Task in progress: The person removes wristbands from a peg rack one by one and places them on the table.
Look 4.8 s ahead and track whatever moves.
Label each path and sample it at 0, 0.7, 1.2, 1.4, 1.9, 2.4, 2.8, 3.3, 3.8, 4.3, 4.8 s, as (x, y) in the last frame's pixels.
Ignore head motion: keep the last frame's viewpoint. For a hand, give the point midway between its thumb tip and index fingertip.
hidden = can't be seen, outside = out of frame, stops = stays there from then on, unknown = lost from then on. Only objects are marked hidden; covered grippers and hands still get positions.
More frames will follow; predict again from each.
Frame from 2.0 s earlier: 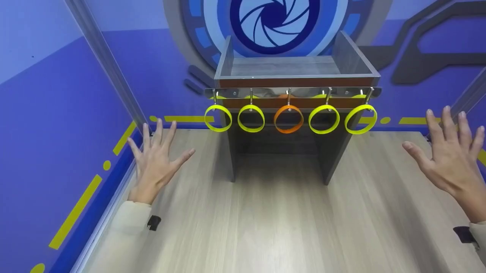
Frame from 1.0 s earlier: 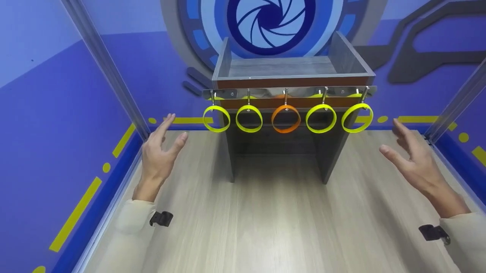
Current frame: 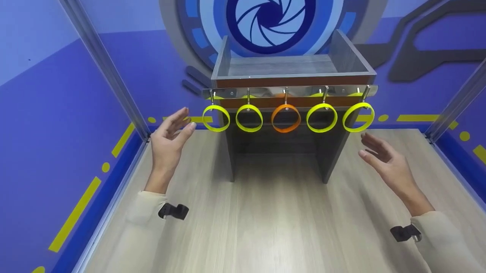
yellow wristband: (216, 118) (216, 118) (216, 118) (216, 118) (215, 119) (213, 118) (207, 113) (197, 117) (190, 136) (200, 160) (209, 176)
left hand: (194, 121) (200, 119) (204, 120) (204, 121) (206, 122) (204, 118) (197, 114) (186, 118) (182, 138) (192, 162) (201, 178)
right hand: (364, 147) (342, 158) (337, 160) stops

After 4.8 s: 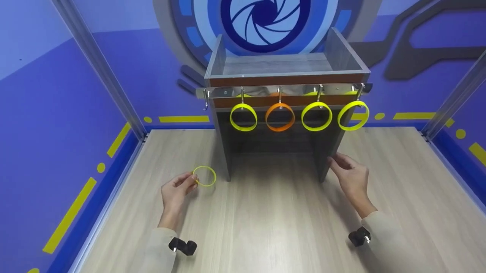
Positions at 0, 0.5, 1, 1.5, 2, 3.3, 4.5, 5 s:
yellow wristband: (204, 176) (210, 185) (212, 188) stops
yellow wristband: (244, 118) (244, 118) (244, 118) (244, 118) (244, 118) (245, 118) (233, 119) (220, 128)
left hand: (197, 177) (204, 186) (206, 190) (209, 173) (221, 146) (236, 125) (222, 125) (210, 134)

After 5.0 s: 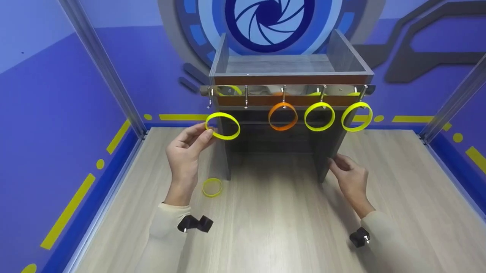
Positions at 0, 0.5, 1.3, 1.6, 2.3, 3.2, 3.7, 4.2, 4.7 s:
yellow wristband: (223, 126) (209, 142) (194, 165) (192, 171) (191, 183) (192, 187) stops
left hand: (213, 132) (201, 148) (187, 171) (185, 177) (185, 186) (184, 187) (197, 169) (219, 155) (234, 143)

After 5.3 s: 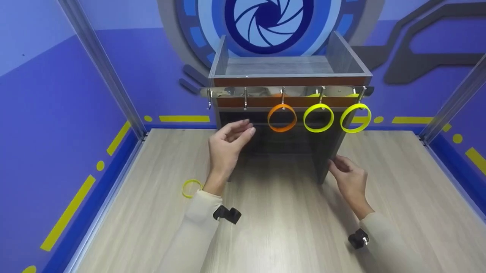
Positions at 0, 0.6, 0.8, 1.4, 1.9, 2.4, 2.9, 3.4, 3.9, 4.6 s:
orange wristband: (283, 118) (283, 118) (282, 118) (283, 119) (277, 119) (258, 131) (239, 146) (219, 159) (199, 166) (179, 175)
left hand: (255, 129) (271, 124) (272, 124) (272, 121) (264, 122) (247, 134) (230, 149) (211, 163) (191, 171) (172, 179)

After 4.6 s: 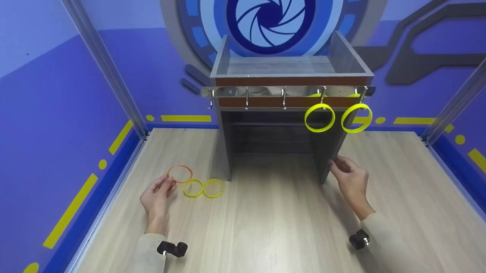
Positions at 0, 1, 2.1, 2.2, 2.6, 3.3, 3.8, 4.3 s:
orange wristband: (180, 174) (173, 186) hidden hidden (173, 188) stops
left hand: (174, 178) (169, 192) (183, 176) (189, 173) (215, 163) (256, 148) (274, 140) (290, 134)

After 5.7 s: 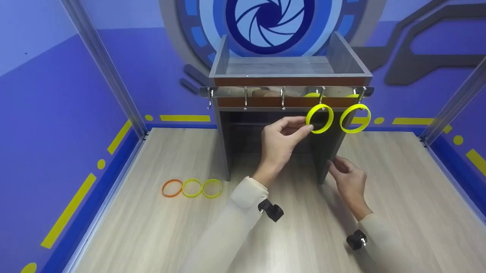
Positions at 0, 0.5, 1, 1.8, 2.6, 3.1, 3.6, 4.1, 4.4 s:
yellow wristband: (320, 119) (321, 118) (318, 118) (284, 136) (243, 158) (222, 177) (211, 196) (210, 205) (209, 207)
left hand: (311, 127) (311, 122) (308, 122) (275, 141) (235, 161) (215, 177) (205, 194) (204, 203) (202, 206)

